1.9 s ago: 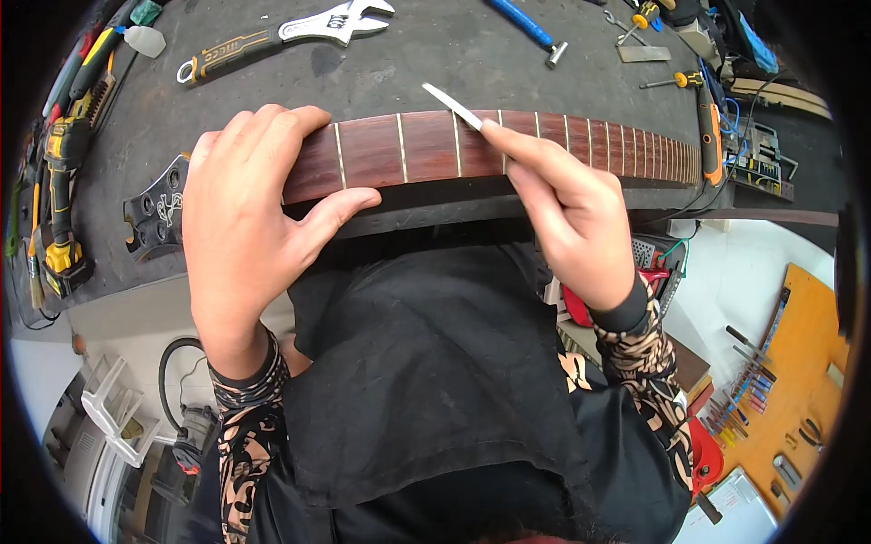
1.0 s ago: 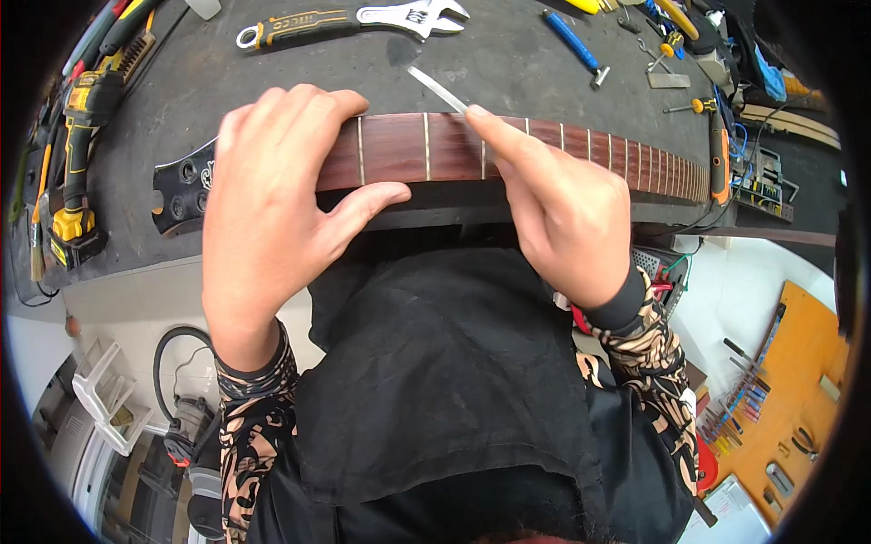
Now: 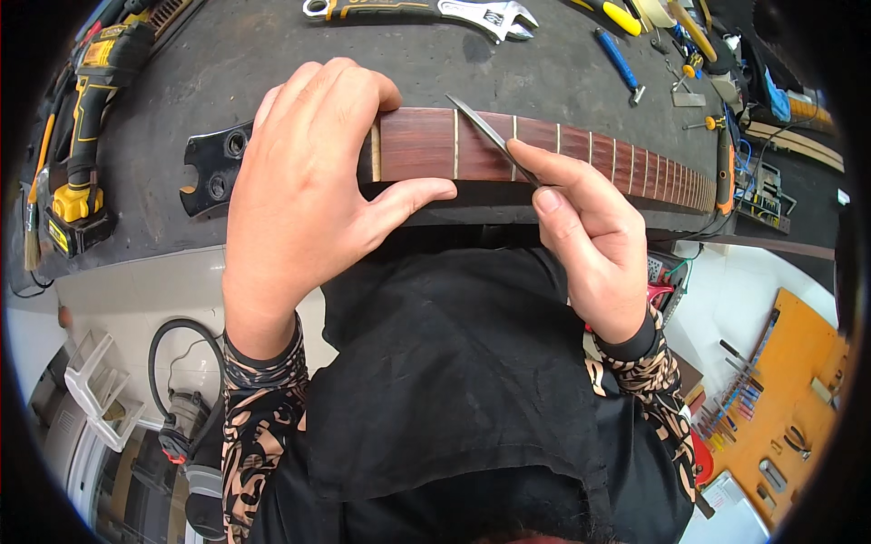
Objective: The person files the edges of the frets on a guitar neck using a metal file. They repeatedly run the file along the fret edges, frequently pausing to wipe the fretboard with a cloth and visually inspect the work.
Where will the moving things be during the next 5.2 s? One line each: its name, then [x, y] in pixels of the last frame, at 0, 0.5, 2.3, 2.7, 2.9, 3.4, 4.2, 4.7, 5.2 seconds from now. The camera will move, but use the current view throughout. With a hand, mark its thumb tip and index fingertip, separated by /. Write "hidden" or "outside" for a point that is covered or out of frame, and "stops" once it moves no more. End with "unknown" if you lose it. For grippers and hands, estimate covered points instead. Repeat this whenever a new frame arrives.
wooden guitar neck: [596, 155] [543, 164] [795, 227] [737, 137] [685, 151] [506, 144] [489, 189] [508, 184] [516, 151]
thin metal file with black and yellow handle: [510, 155] [518, 61] [562, 64] [562, 64] [562, 64] [562, 64] [562, 64] [562, 64] [538, 86]
left hand: [436, 186]/[387, 107] [435, 187]/[394, 111] [466, 331]/[462, 328] [620, 294]/[702, 304] [534, 270]/[647, 248] [458, 224]/[479, 116] [399, 221]/[415, 118] [496, 209]/[508, 119] [586, 59]/[584, 41]
right hand: [536, 197]/[514, 148] [549, 92]/[526, 46] unknown

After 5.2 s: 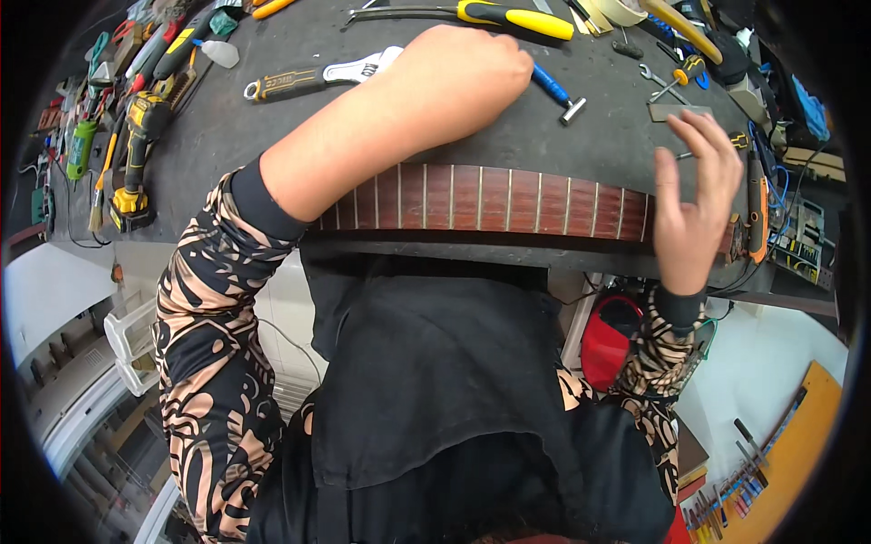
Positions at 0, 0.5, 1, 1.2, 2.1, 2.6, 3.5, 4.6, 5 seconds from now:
wooden guitar neck: [510, 200] [510, 200] [510, 200] [558, 206] [568, 223] [566, 223] [578, 218] [484, 202] [485, 201]
thin metal file with black and yellow handle: [407, 125] [357, 163] [274, 216] [269, 182] [306, 173] [280, 210] [301, 180] [328, 171] [337, 170]
left hand: [501, 81]/[497, 62] [239, 220]/[246, 190] [229, 240]/[232, 222] [219, 205]/[231, 190] [240, 198]/[251, 176] [230, 228]/[238, 206] [244, 205]/[254, 183] [267, 203]/[281, 178] [274, 208]/[289, 184]
right hand: [665, 148]/[674, 114] [374, 183]/[378, 170] [303, 175]/[312, 166] [300, 203]/[264, 175] [324, 230]/[268, 193] [323, 231]/[269, 194] [339, 237]/[285, 193] [365, 237]/[314, 189] [376, 236]/[326, 187]

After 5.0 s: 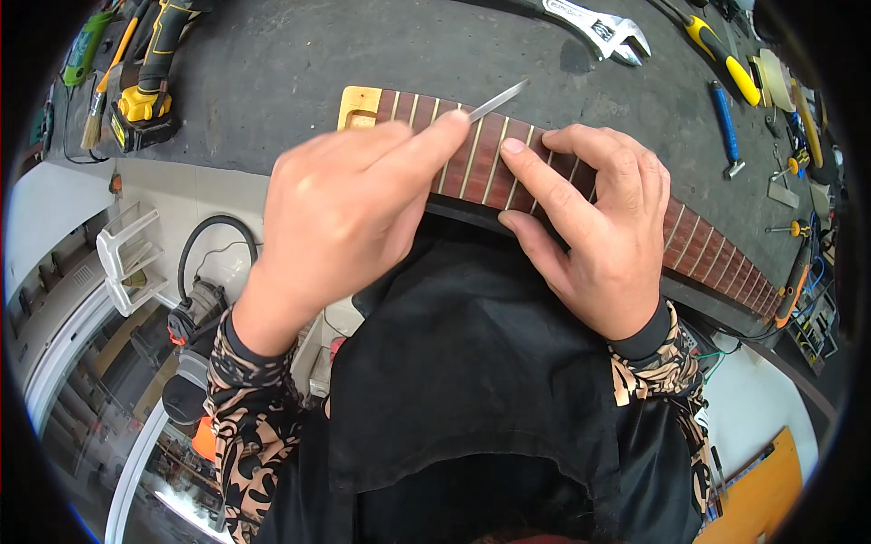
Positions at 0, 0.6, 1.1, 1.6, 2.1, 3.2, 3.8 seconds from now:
wooden guitar neck: [569, 177] [584, 182] [586, 184] [598, 191] [576, 185] [605, 198] [613, 200]
thin metal file with black and yellow handle: [475, 114] [506, 112] [527, 121] [544, 132] [561, 145] [620, 165] [607, 151]
left hand: [412, 152]/[450, 126] [438, 147]/[483, 124] [459, 156]/[507, 130] [479, 167]/[524, 140] [497, 177]/[543, 153] [563, 186]/[611, 168] [572, 173]/[596, 143]
right hand: [532, 221]/[511, 151] [548, 227]/[535, 164] [558, 229]/[544, 172] [580, 238]/[575, 184] [599, 242]/[599, 193] [627, 252]/[643, 205] [644, 250]/[659, 201]

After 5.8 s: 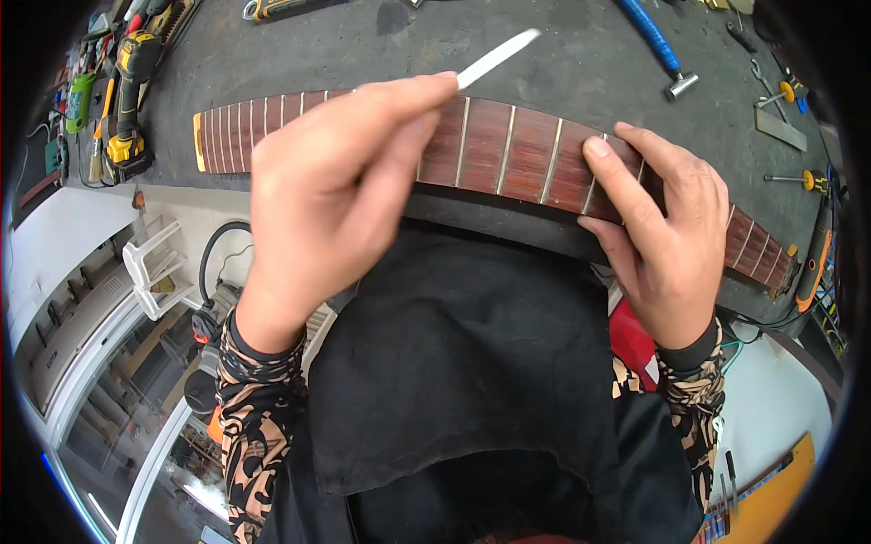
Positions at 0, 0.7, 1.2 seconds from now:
wooden guitar neck: [490, 146] [489, 143] [447, 118]
thin metal file with black and yellow handle: [463, 80] [494, 87] [490, 132]
left hand: [424, 124]/[461, 85] [419, 129]/[469, 97] [437, 164]/[477, 131]
right hand: [597, 215]/[578, 143] [548, 193]/[518, 125] [576, 207]/[560, 132]

